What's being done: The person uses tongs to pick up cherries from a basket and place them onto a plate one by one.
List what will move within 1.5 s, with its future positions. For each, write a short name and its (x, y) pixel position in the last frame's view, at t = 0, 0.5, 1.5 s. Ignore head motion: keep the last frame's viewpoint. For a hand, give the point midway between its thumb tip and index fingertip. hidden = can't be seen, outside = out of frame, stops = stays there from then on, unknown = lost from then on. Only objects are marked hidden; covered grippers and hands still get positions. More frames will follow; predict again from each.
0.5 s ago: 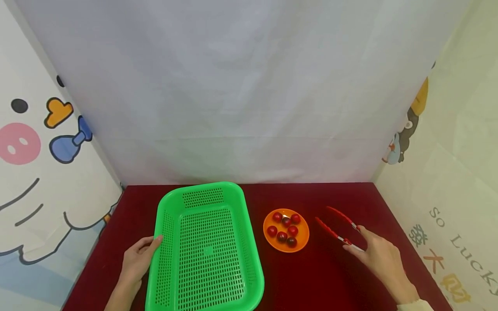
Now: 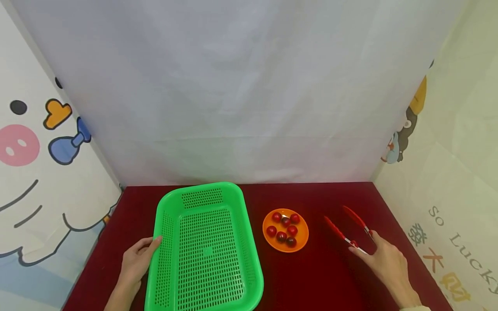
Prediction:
red-tipped metal tongs: (357, 237) (361, 241) (360, 246)
right hand: (350, 236) (354, 239) (352, 248)

